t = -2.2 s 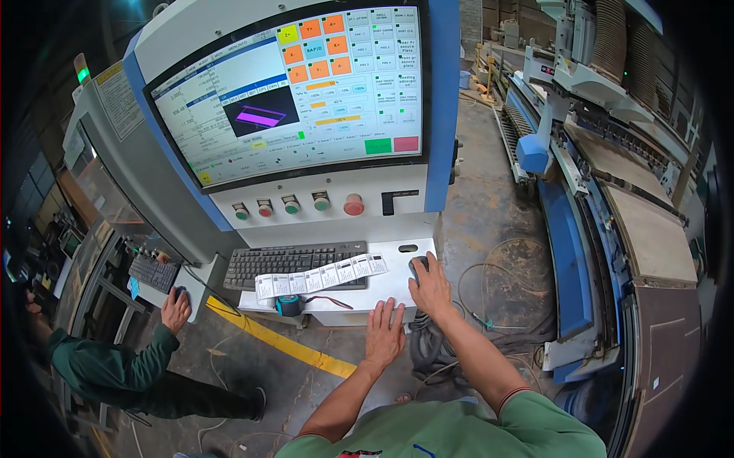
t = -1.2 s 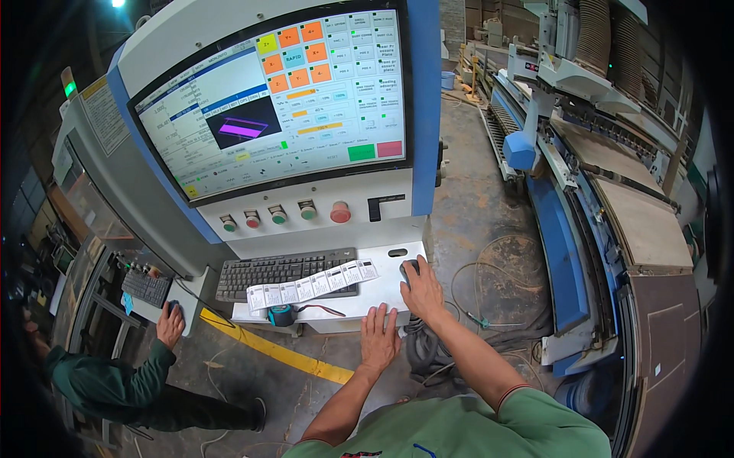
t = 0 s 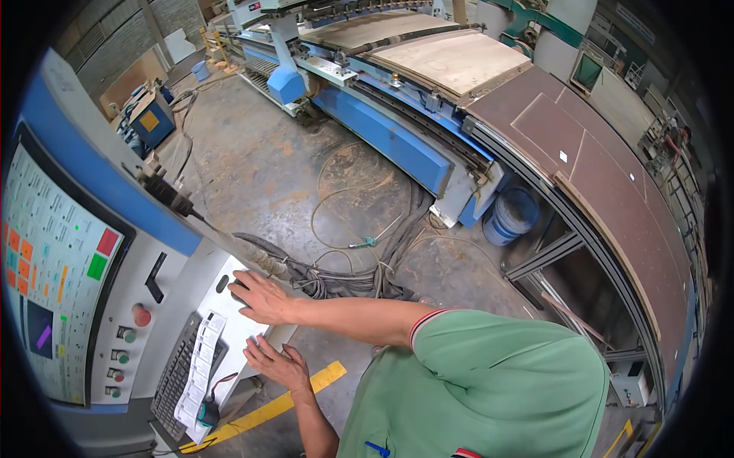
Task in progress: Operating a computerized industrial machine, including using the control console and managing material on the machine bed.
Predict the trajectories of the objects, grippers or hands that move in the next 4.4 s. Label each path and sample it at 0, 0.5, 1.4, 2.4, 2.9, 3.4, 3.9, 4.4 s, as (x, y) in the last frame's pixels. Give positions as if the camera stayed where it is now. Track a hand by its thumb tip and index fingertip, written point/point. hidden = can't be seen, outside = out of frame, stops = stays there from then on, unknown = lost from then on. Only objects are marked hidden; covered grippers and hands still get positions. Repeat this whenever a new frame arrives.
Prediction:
large pale plywood sheet: (419, 46) (419, 46) (443, 43) (445, 52) (448, 57) (451, 56) (440, 56) (420, 50)
left hand: (281, 345)/(257, 336) (374, 249)/(365, 235) (465, 93)/(468, 89) (483, 93)/(486, 95) (487, 91)/(485, 93) (484, 94)/(484, 95) (436, 79)/(441, 76) (393, 124)/(391, 123)
right hand: (248, 306)/(235, 284) (431, 200)/(430, 204) (460, 100)/(469, 103) (457, 100)/(468, 103) (458, 96)/(469, 98) (453, 99)/(465, 100) (447, 143)/(453, 147) (502, 121)/(502, 121)

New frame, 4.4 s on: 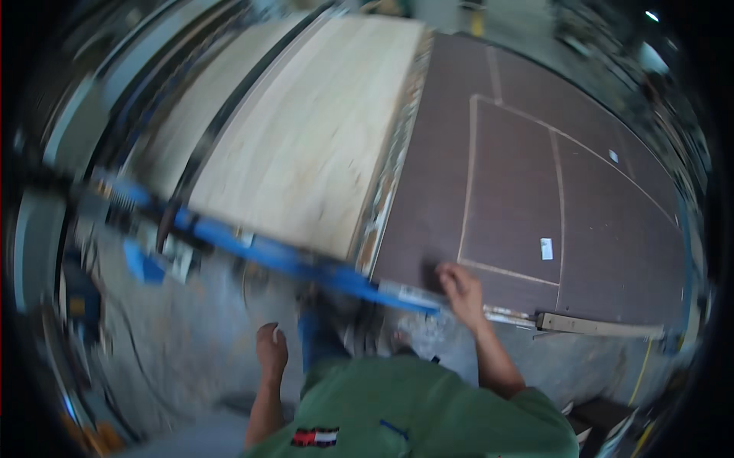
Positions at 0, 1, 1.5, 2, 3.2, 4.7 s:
left hand: (281, 332)/(277, 325) outside outside outside unknown
right hand: (444, 276)/(443, 267) outside outside outside outside outside

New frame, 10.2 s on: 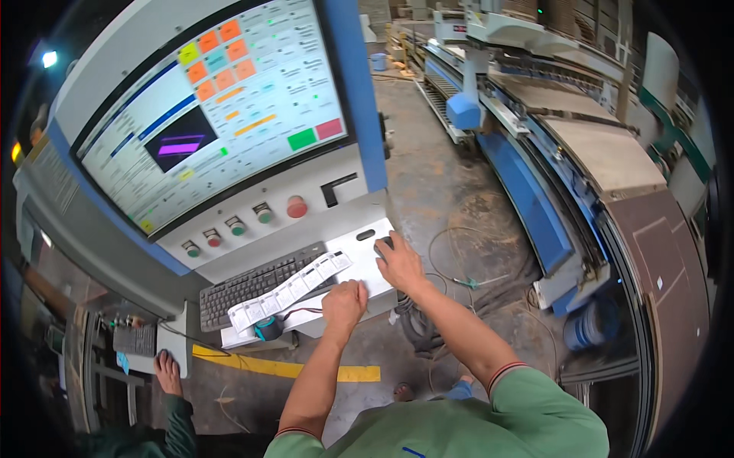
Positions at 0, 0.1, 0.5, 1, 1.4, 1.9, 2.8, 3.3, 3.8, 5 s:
large pale plywood sheet: (585, 131) (585, 131) (585, 131) (585, 131) (585, 131) (604, 148) (576, 123) stops
left hand: (361, 285)/(354, 292) (360, 285)/(353, 293) (363, 286)/(356, 292) (345, 289)/(340, 297) (488, 292)/(486, 287) (587, 184)/(570, 189) (542, 265)/(533, 264) (424, 323)/(417, 324) (356, 305)/(351, 314) (366, 281)/(360, 292)
right hand: (378, 262)/(377, 244) (377, 262)/(375, 243) (379, 261)/(379, 239) (436, 280)/(442, 258) (596, 276)/(601, 269) (633, 262)/(636, 258) (634, 263)/(635, 261) (519, 243)/(515, 230) (375, 265)/(376, 237) (385, 265)/(381, 245)

